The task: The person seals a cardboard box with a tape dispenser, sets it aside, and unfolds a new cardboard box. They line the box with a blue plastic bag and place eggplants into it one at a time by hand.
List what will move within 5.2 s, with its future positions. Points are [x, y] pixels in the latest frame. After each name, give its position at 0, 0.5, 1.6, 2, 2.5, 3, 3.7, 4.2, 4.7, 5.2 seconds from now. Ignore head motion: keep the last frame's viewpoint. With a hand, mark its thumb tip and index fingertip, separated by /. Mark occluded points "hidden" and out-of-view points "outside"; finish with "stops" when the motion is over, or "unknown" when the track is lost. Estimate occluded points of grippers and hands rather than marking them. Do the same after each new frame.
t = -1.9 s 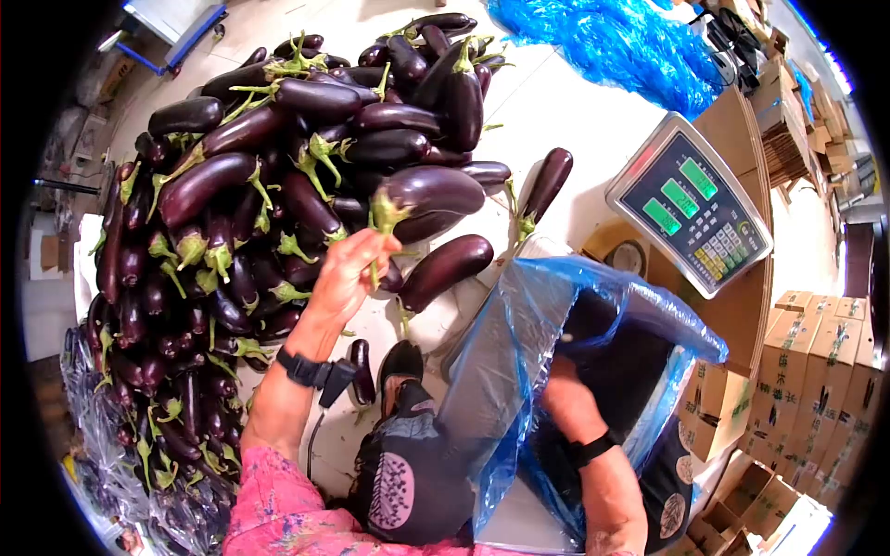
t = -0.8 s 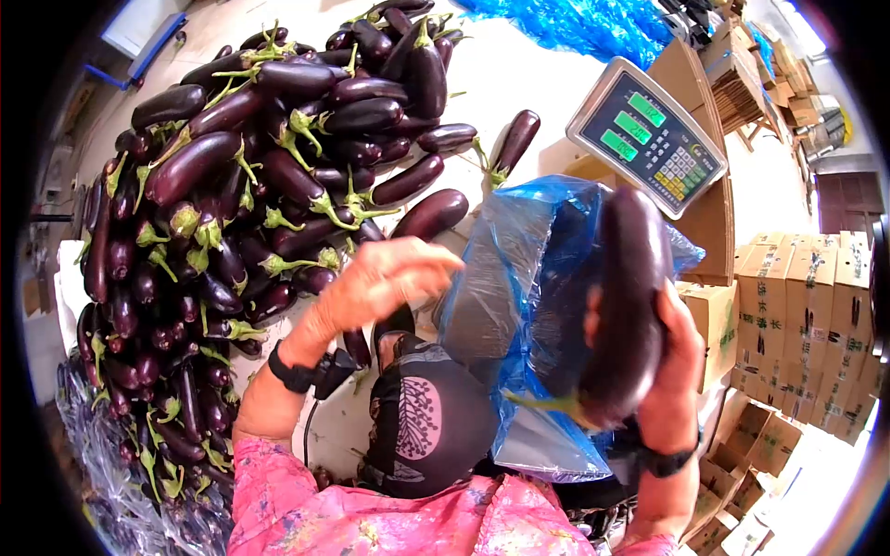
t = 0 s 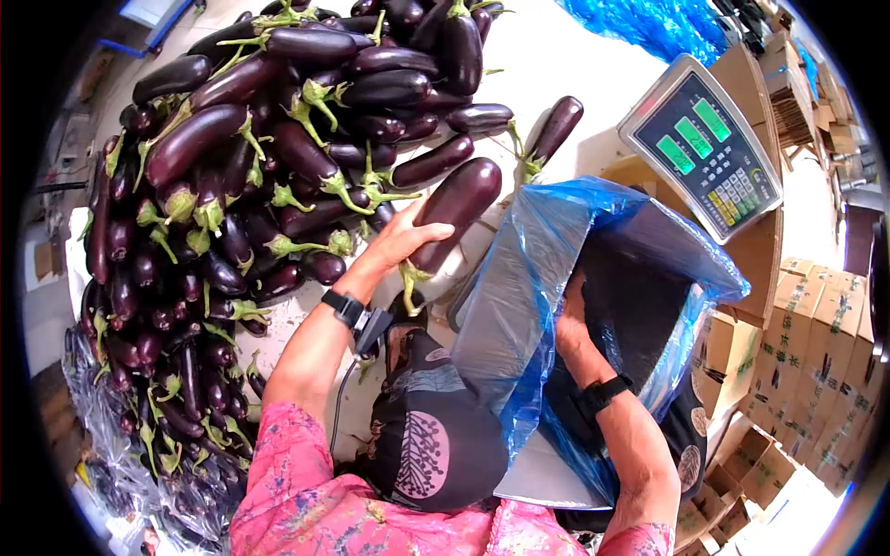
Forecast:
fat reddish-purple eggplant: [453, 213] [406, 247] [602, 358] [516, 363] [542, 352] [627, 372] [595, 293] [586, 302] [586, 301] [579, 301]
blue plastic bag: [584, 327] [584, 327] [584, 327] [584, 327] [584, 327] [584, 327] [574, 335] [573, 335] [573, 337] [585, 345]
left hand: [451, 228]/[450, 198] [361, 239]/[434, 255] [571, 329]/[567, 218] [501, 290]/[519, 238] [497, 276]/[499, 252] [517, 313]/[507, 230] [496, 314]/[485, 235] [493, 315]/[492, 244] [487, 315]/[506, 258] [496, 323]/[508, 255]
right hand: [541, 278]/[579, 256] [533, 280]/[570, 259] [581, 447]/[589, 308] [534, 454]/[523, 324] [615, 347]/[532, 318] [643, 378]/[621, 353] [571, 310]/[614, 303] [548, 345]/[593, 332] [549, 335]/[566, 323] [547, 336]/[588, 324]

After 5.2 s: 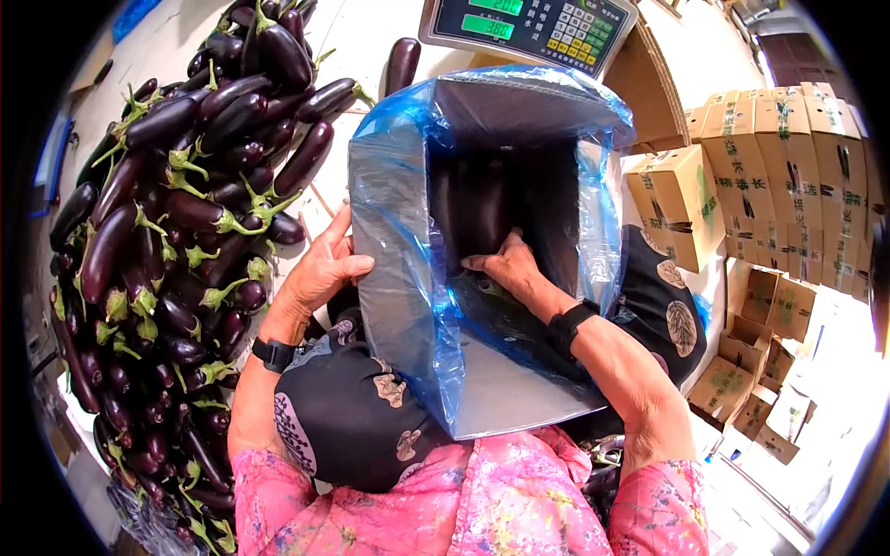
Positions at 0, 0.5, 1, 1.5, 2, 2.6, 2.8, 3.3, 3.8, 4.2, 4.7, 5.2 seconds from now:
fat reddish-purple eggplant: [485, 211] [483, 210] [497, 246] [253, 209] [206, 350] [267, 366] stops
short purple eggplant: [327, 100] [327, 100] [327, 100] [327, 100] [327, 100] [327, 100] [327, 100] [298, 123] [516, 177] [494, 181] [482, 181] [554, 217]
long purple eggplant: [303, 158] [303, 158] [303, 158] [303, 158] [303, 158] [303, 158] [303, 158] [303, 158] [307, 161] [311, 164] [303, 124] [232, 113]
left hand: [375, 263]/[374, 199] [375, 259]/[378, 199] [356, 247]/[348, 192] [131, 328]/[223, 144] [180, 367]/[170, 328] [313, 260]/[306, 234] [346, 125]/[334, 98] [310, 135]/[290, 123] [372, 130]/[385, 69] [303, 192]/[294, 165] [302, 136]/[293, 109] [191, 103]/[248, 91]
right hand: [469, 258]/[508, 230] [473, 256]/[515, 217] [498, 262]/[492, 272] [332, 391]/[332, 223] [432, 286]/[429, 264] [481, 283]/[458, 257] [475, 274]/[449, 235] [480, 243]/[470, 220] [529, 159]/[508, 156] [474, 194]/[501, 172] [462, 198]/[484, 176] [579, 211]/[550, 171]

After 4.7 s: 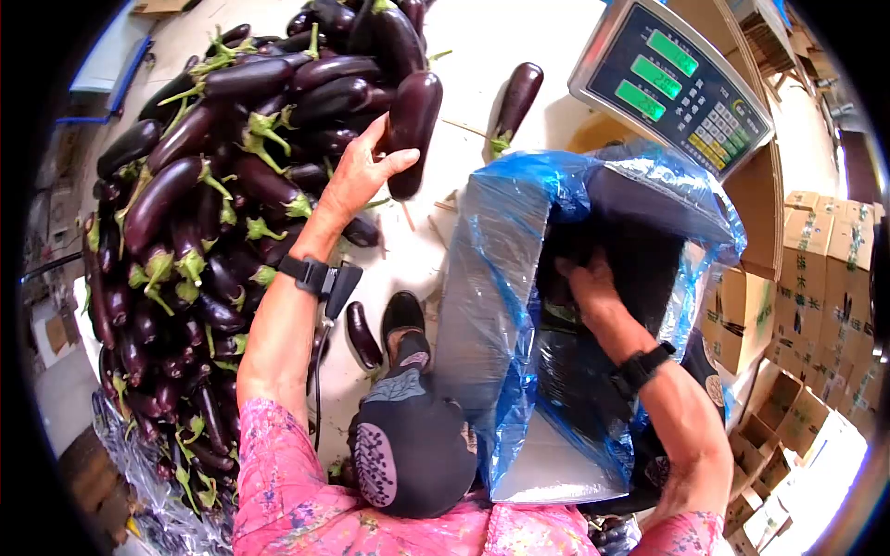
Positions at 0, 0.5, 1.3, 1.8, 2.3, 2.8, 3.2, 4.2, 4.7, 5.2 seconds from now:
short purple eggplant: [577, 246] [661, 354] [758, 346] [678, 359] [650, 322] [594, 294] [596, 294] [599, 294] [599, 294] hidden
long purple eggplant: [412, 132] [352, 124] [555, 295] [562, 296] hidden hidden hidden [575, 280] stops
long purple eggplant: [517, 100] [517, 100] [517, 100] [517, 100] [517, 100] [517, 100] [517, 100] outside [648, 420] [598, 392]
blue plastic bag: [570, 313] [570, 313] [570, 313] [570, 313] [570, 313] [570, 313] [570, 313] [570, 313] [597, 332] [629, 358]
left hand: [413, 152]/[406, 115] [309, 120]/[382, 108] [587, 274]/[570, 226] [575, 279]/[579, 251] [680, 293]/[658, 273] [605, 273]/[593, 244] [658, 324]/[648, 314] [436, 38]/[435, 26] [589, 367]/[655, 363] [583, 365]/[605, 372]
right hand: [554, 258]/[579, 239] [687, 365]/[667, 297] [781, 359]/[775, 318] [695, 360]/[690, 301] [660, 311]/[673, 271] [696, 328]/[707, 294] [691, 351]/[708, 316] [685, 318]/[722, 286] [733, 292]/[715, 287] [760, 309]/[748, 318]

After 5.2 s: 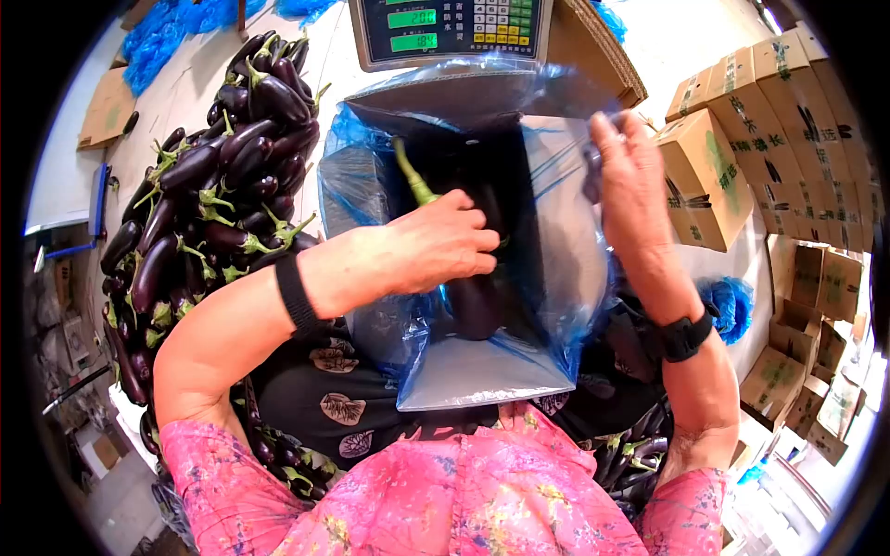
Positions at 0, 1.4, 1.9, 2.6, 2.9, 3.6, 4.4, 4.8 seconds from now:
long purple eggplant: [469, 281] [500, 222] [519, 220] hidden hidden hidden hidden hidden
dark purple eggplant: [248, 161] [235, 162] [213, 158] [438, 274] [464, 269] [489, 252] hidden hidden
purple eggplant: hidden hidden [242, 227] [242, 227] [242, 227] [242, 227] [276, 236] [265, 215]
left hand: [453, 265]/[480, 264] [250, 175]/[231, 148] [227, 175]/[212, 152] [297, 247]/[308, 186] [294, 267]/[295, 246] [303, 236]/[293, 211] [312, 232]/[296, 220] [257, 200]/[255, 194]
right hand: [596, 118]/[594, 137] [460, 220]/[450, 191] [471, 218]/[472, 186] [422, 225]/[445, 215] [437, 256]/[461, 221] [466, 252]/[472, 219] [446, 258]/[466, 224] [441, 262]/[465, 223]

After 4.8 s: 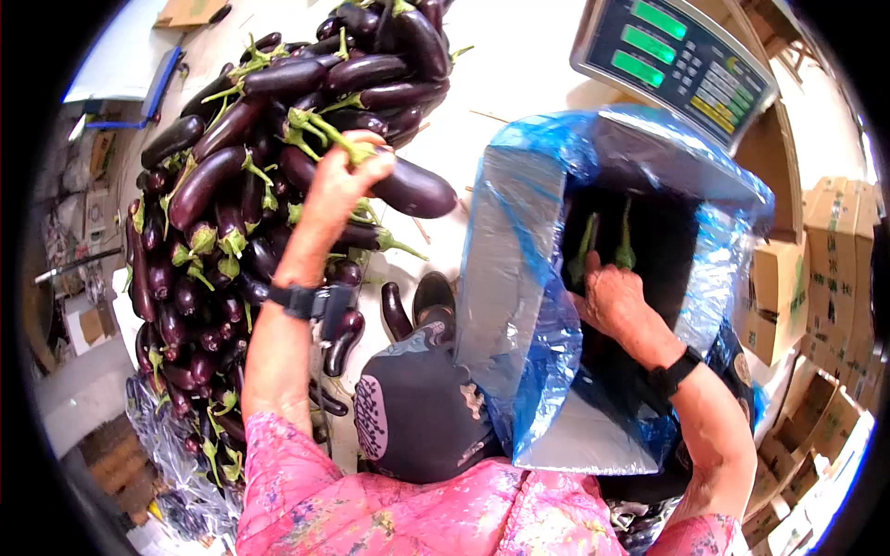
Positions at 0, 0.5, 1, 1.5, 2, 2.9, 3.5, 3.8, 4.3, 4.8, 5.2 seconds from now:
purple eggplant: [409, 186] [669, 381] [604, 341] hidden hidden hidden hidden hidden hidden hidden hidden
dark purple eggplant: [423, 43] [423, 43] [423, 43] [423, 43] [423, 43] [421, 38] [647, 296] [614, 253] [580, 238] [573, 238] [571, 239]
dark purple eggplant: [366, 72] [366, 72] [366, 72] [366, 72] [366, 72] [366, 72] [366, 72] [366, 72] [375, 68] [327, 87] [588, 293]
left hand: [390, 156]/[382, 144] [626, 314]/[609, 280] [578, 296]/[576, 262] [574, 297]/[570, 290] [398, 183]/[399, 159] [427, 42]/[421, 36] [610, 296]/[706, 272] [418, 160]/[427, 133] [351, 85]/[354, 57] [323, 128]/[332, 97] [526, 260]/[605, 227]
right hand: [562, 300]/[597, 269] [587, 297]/[595, 287] [586, 299]/[596, 292] [579, 312]/[594, 292] [561, 315]/[564, 303] [563, 324]/[566, 310] [697, 228]/[638, 216] [615, 231]/[619, 205] [551, 250]/[591, 208] [554, 244]/[589, 204] [589, 349]/[578, 292]

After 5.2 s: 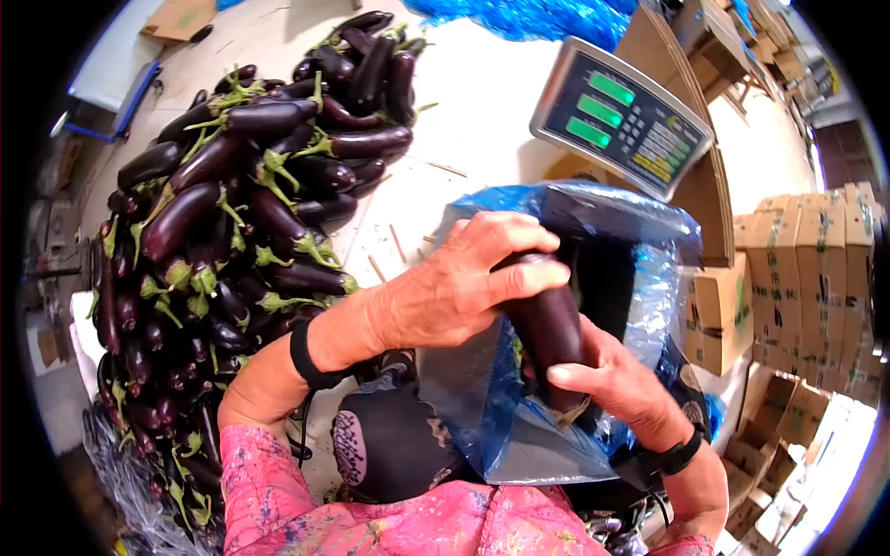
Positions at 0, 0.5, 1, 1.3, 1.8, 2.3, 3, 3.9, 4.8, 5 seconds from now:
dark purple eggplant: [548, 327] [560, 279] [557, 280] [560, 278] [592, 285] hidden hidden hidden hidden hidden
long purple eggplant: [370, 142] [370, 142] [375, 140] [386, 127] [544, 375] [592, 383] [590, 374] [591, 364] [586, 368] [587, 374]
left hand: [496, 303]/[563, 275] [356, 159]/[353, 125] [351, 153]/[354, 132] [365, 159]/[361, 127] [467, 332]/[533, 316] [593, 319]/[630, 332] [581, 329]/[621, 325] [428, 291]/[427, 279] [532, 346]/[553, 338] [564, 341]/[579, 334]
right hand: [554, 369]/[538, 327] [547, 315]/[581, 286] [547, 314]/[583, 283] [551, 312]/[581, 278] [615, 355]/[585, 309] [598, 404]/[608, 365] [607, 422]/[620, 401] [589, 286]/[604, 262] [604, 280]/[617, 269] [604, 280]/[617, 266]

